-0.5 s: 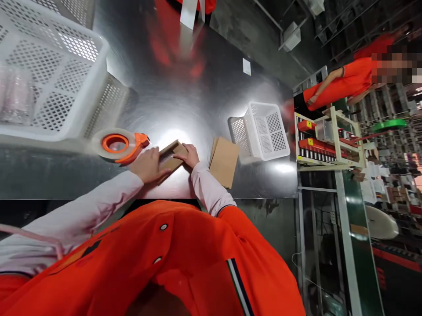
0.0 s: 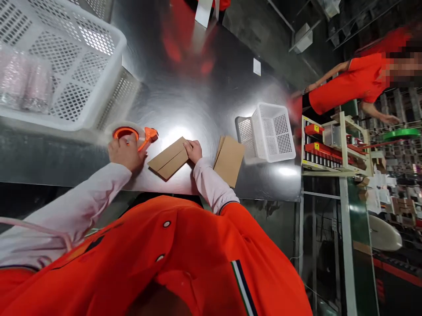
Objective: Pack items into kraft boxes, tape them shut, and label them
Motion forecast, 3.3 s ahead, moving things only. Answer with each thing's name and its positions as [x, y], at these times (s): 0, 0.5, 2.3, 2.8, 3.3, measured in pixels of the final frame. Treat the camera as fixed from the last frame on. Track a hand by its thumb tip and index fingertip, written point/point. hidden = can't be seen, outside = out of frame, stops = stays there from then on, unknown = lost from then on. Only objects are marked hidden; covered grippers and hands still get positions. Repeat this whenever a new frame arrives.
orange tape dispenser: [130, 137] [131, 186] [160, 177] [118, 217] [155, 180]
kraft cardboard box: [169, 159] [165, 160] [170, 171] [152, 182] [170, 167]
left hand: [147, 149]/[136, 135] [140, 192]/[129, 175] [168, 182]/[165, 171] [117, 232]/[120, 214] [154, 193]/[155, 175]
right hand: [184, 143]/[183, 141] [177, 143]/[177, 142] [176, 177]/[164, 153] [175, 176]/[154, 161] [179, 183]/[176, 154]

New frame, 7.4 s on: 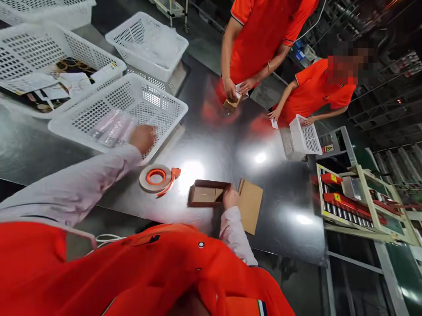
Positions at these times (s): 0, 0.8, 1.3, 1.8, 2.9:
orange tape dispenser: [158, 178] [158, 178] [158, 178] [158, 178] [184, 215]
kraft cardboard box: [209, 193] [203, 189] [202, 186] [200, 185] [191, 195]
bubble-wrapped pink item: [136, 133] [178, 172] [199, 192] hidden hidden
right hand: [231, 189]/[230, 188] [225, 186]/[225, 184] [205, 193]/[206, 194] [203, 185]/[211, 173] [200, 181]/[200, 178]

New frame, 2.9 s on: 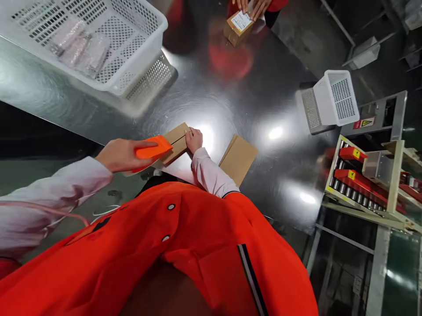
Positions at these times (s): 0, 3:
orange tape dispenser: [149, 152] [158, 162]
left hand: [157, 157]/[153, 145] [161, 172]/[167, 158]

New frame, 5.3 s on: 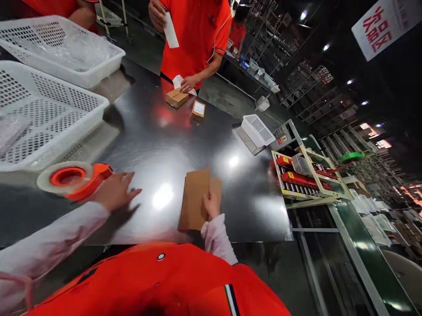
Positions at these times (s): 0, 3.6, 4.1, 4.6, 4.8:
kraft cardboard box: [197, 197] [146, 192] [143, 194] [137, 195] [136, 195]
bubble-wrapped pink item: hidden [157, 195] [153, 194] [148, 193] hidden
left hand: [141, 187]/[135, 174] [167, 191]/[164, 187] unknown
right hand: [197, 195]/[195, 195] [168, 191]/[169, 188] [155, 196]/[153, 196] [158, 192]/[166, 187] [158, 193]/[164, 186]

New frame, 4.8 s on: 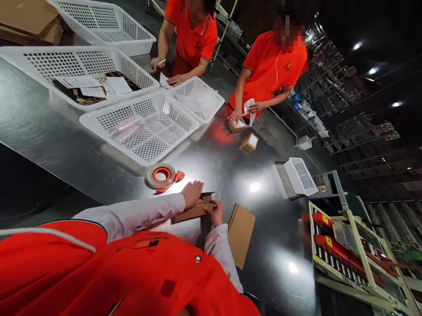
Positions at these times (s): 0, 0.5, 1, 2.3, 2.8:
orange tape dispenser: [163, 176] [163, 176] [163, 176] [149, 198] [157, 219]
kraft cardboard box: [194, 207] [192, 208] [190, 209] [176, 210] [179, 206]
left hand: [199, 206]/[201, 192] [195, 217]/[200, 204] [193, 214]/[196, 202] [153, 201]/[154, 187] [158, 228]/[157, 211]
right hand: [203, 208]/[209, 203] [205, 205]/[207, 204] [208, 202]/[207, 204] [198, 196]/[196, 195] [197, 194]/[196, 193]

